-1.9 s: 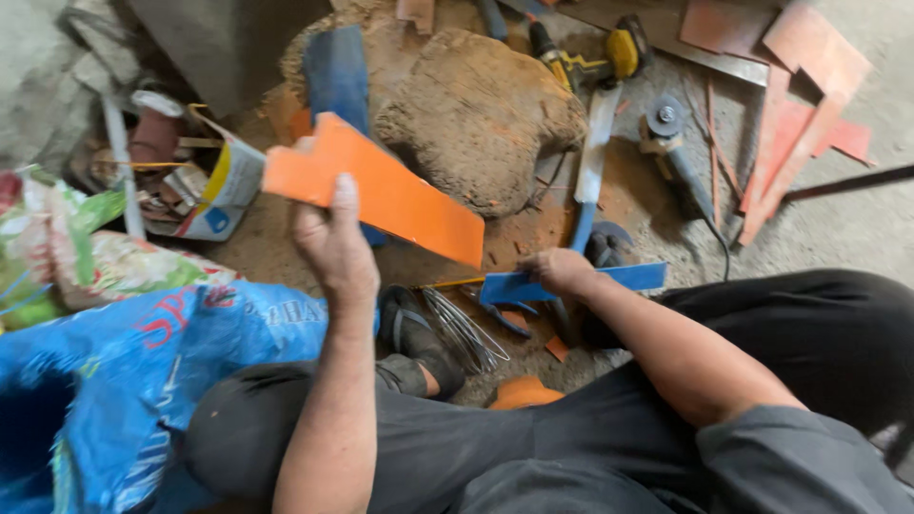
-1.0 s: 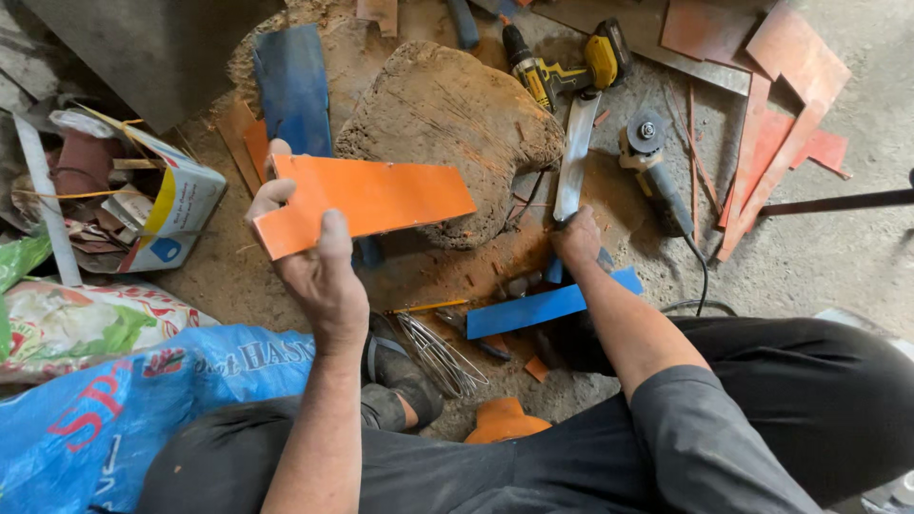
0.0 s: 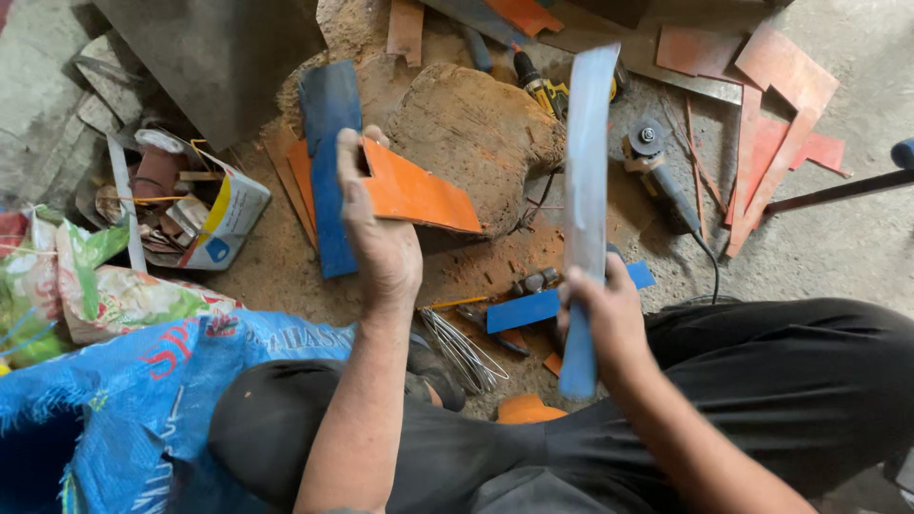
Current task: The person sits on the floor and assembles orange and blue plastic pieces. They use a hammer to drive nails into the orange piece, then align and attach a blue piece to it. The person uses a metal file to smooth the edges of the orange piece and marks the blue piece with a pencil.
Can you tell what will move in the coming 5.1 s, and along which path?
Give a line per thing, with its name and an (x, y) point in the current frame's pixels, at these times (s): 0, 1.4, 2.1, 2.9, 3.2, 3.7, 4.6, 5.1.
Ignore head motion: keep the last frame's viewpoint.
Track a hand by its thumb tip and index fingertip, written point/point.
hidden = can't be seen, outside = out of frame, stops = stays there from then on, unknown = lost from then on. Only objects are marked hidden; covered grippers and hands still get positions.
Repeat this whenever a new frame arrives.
notched orange plastic piece: (417, 193) (472, 195) (475, 191) (505, 238) (533, 304) (515, 352) (383, 185) (426, 227)
long metal blade with blue handle: (586, 214) (478, 168) (494, 149) (520, 161) (528, 199) (521, 200) (538, 197) (531, 195)
left hand: (354, 184)/(352, 129) (481, 217)/(426, 153) (484, 220)/(424, 160) (517, 268)/(472, 201) (503, 269)/(477, 242) (514, 284)/(533, 302) (349, 171)/(387, 157) (375, 170)/(427, 182)
right hand: (573, 281)/(580, 271) (544, 325)/(534, 293) (568, 322)/(556, 294) (587, 354)/(573, 314) (569, 356)/(560, 329) (531, 322)/(526, 308) (559, 329)/(554, 312) (555, 340)/(556, 315)

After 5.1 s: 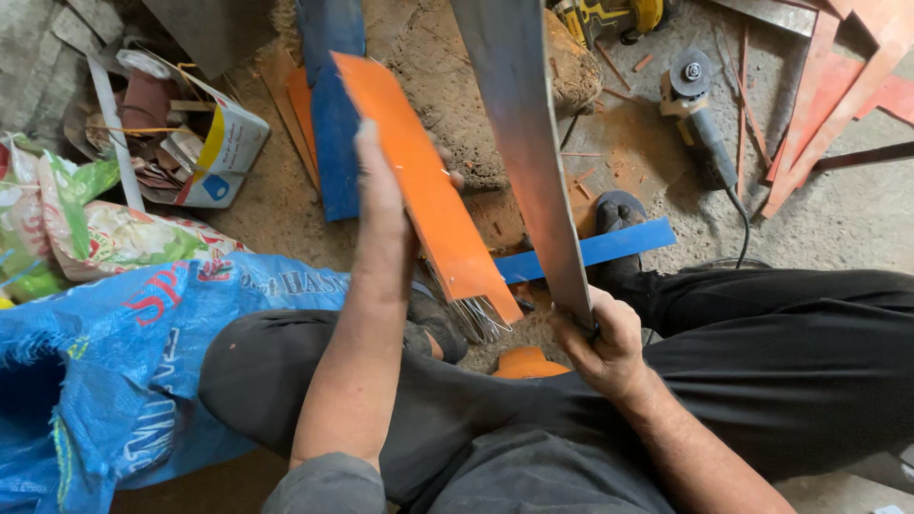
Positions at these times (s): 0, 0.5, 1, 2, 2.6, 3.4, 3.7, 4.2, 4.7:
notched orange plastic piece: (423, 186) (493, 203) (496, 211) (483, 217) (480, 213) (475, 189) (476, 213) (480, 204) (479, 215)
long metal blade with blue handle: (531, 160) (476, 82) (479, 55) (442, 124) (459, 137) (429, 146) (438, 153) (440, 157) (442, 159)
left hand: (364, 120)/(424, 134) (453, 158)/(465, 159) (509, 259)/(478, 177) (495, 254)/(458, 173) (498, 257)/(451, 171) (499, 249)/(453, 175) (499, 260)/(452, 177) (504, 259)/(456, 180) (503, 262)/(450, 184)
right hand: (556, 316)/(559, 290) (523, 287)/(529, 255) (512, 269)/(528, 219) (552, 325)/(539, 285) (558, 330)/(543, 296) (546, 323)/(534, 294) (557, 340)/(540, 296) (557, 345)/(544, 315) (567, 349)/(557, 313)

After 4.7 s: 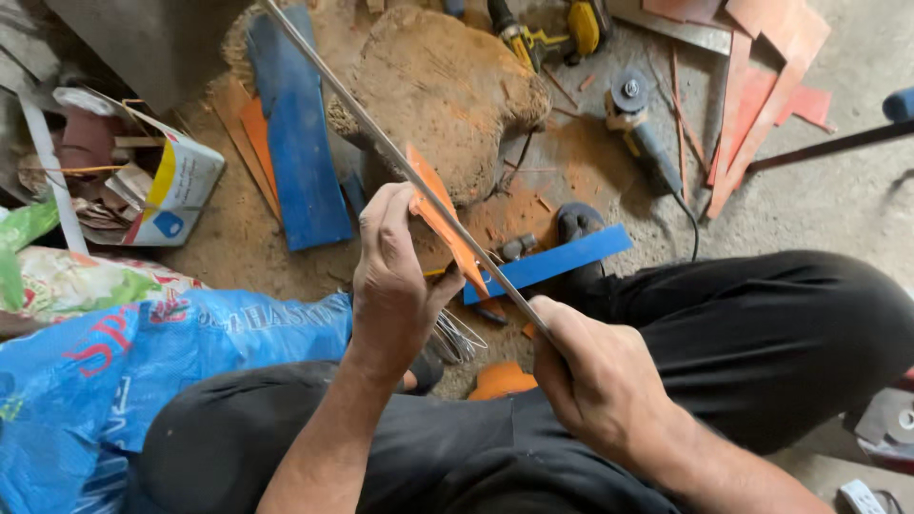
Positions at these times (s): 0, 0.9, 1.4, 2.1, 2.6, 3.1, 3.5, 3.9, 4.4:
notched orange plastic piece: (441, 217) (430, 192) (432, 190) (428, 218) (276, 162) (349, 222) (346, 231) (357, 235) (369, 237)
long metal blade with blue handle: (400, 161) (367, 158) (369, 158) (420, 175) (516, 109) (438, 118) (429, 171) (425, 172) (403, 178)
left hand: (469, 264)/(410, 186) (464, 248)/(391, 168) (473, 248)/(393, 165) (390, 161)/(422, 164) (389, 183)/(347, 132) (407, 201)/(392, 199) (389, 197)/(375, 193) (393, 214)/(379, 208) (395, 218)/(379, 211)
right hand: (540, 347)/(528, 312) (529, 325)/(520, 299) (523, 316)/(516, 285) (552, 335)/(551, 337) (520, 192)/(511, 180) (487, 199)/(483, 200) (497, 194)/(507, 189) (493, 194)/(502, 189) (488, 195)/(494, 190)

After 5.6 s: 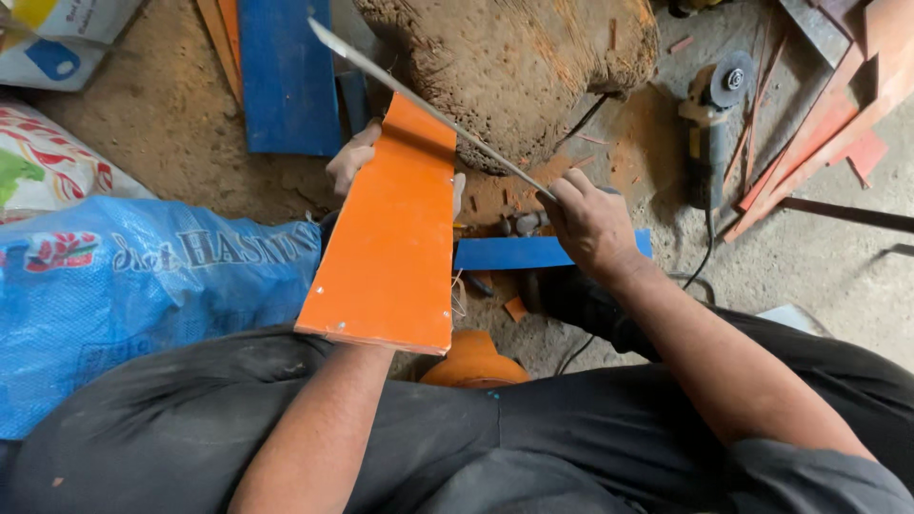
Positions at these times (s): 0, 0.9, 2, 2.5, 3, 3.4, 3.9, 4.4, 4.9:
notched orange plastic piece: (393, 228) (354, 258) (400, 261) (412, 258) (392, 263) (305, 141) (311, 131) (344, 133) (372, 142)
long metal blade with blue handle: (457, 131) (484, 110) (431, 121) (451, 128) (474, 125) (604, 92) (670, 123) (655, 125) (655, 123)
left hand: (439, 209)/(415, 177) (516, 91)/(514, 37) (521, 67)/(523, 1) (479, 156)/(477, 97) (452, 201)/(446, 149) (353, 176)/(319, 95) (356, 154)/(328, 73) (368, 147)/(345, 60) (367, 149)/(354, 77)
right hand: (545, 199)/(557, 199) (547, 198)/(563, 198) (534, 207)/(548, 206) (534, 200)/(547, 197) (544, 198)/(558, 197) (603, 136)/(596, 147) (646, 171)/(638, 177) (637, 168)/(632, 172) (629, 170)/(628, 173)

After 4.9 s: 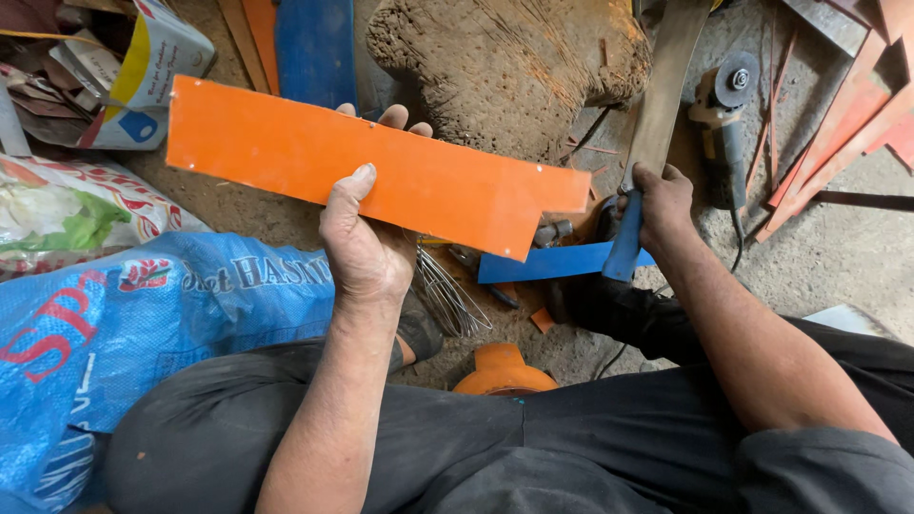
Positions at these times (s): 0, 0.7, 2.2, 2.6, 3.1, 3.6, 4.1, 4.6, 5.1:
notched orange plastic piece: (371, 167) (304, 165) (370, 148) (407, 185) (509, 202) (483, 244) (443, 187) (438, 199) (438, 195)
long metal blade with blue handle: (657, 114) (672, 104) (648, 94) stops
narrow blue plastic strip: (567, 261) (567, 261) (567, 261) (567, 261) (567, 261) (585, 274) (658, 201) (649, 192) (649, 192)
ball-peen hammer: (551, 234) (551, 234) (551, 234) (551, 234) (551, 234) (551, 234) (551, 234) (565, 239) (594, 189)
left hand: (366, 173)/(352, 112) (373, 172)/(312, 112) (397, 156)/(408, 133) (429, 214)/(439, 172) (533, 318)/(498, 287) (514, 259)/(458, 156) (484, 204)/(421, 132) (482, 201)/(428, 133) (489, 196)/(438, 127)
right hand: (637, 163)/(638, 166) (650, 152)/(649, 159) (660, 74)/(612, 88) (601, 176)/(581, 154) (617, 202)/(600, 195) (570, 272)/(569, 223) (640, 221)/(646, 186) (549, 256)/(563, 237) (582, 201)/(580, 206)

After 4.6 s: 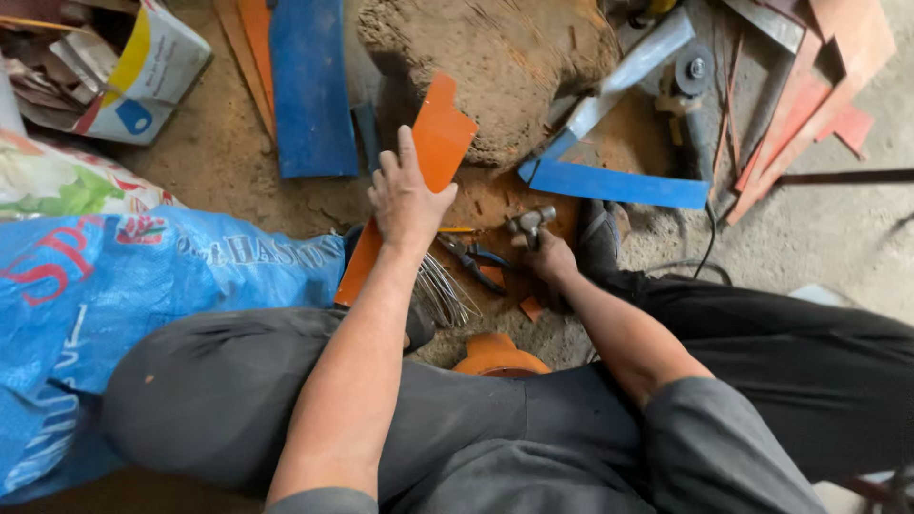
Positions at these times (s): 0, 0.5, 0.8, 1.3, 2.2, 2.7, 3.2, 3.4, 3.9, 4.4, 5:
notched orange plastic piece: (414, 183) (414, 181) (413, 182) (416, 187) (412, 196) (408, 205) (411, 202) (411, 197) (410, 190) (444, 155) (457, 120)
narrow blue plastic strip: (614, 184) (614, 184) (614, 184) (614, 184) (614, 184) (614, 184) (614, 184) (614, 184) (614, 184) (614, 184) (584, 171)
ball-peen hammer: (537, 237) (550, 167) (516, 146) (506, 141) (494, 139) (457, 116) (460, 105) (457, 104) (521, 218) (527, 248) (527, 248)
left hand: (455, 185)/(403, 120) (461, 182)/(412, 116) (461, 183)/(405, 117) (464, 189)/(411, 122) (462, 193)/(416, 123) (460, 195)/(417, 126) (459, 197)/(417, 129) (462, 198)/(417, 129) (458, 186)/(406, 122) (440, 123)/(440, 120) (447, 66)/(453, 79)
right hand: (523, 254)/(535, 237) (544, 178)/(543, 185) (517, 151)/(522, 154) (508, 152)/(511, 136) (495, 143)/(508, 145) (458, 121)/(478, 123) (463, 114)/(478, 114) (460, 111)/(474, 116) (524, 221)/(527, 211) (552, 227)/(557, 217) (600, 180)/(594, 166)

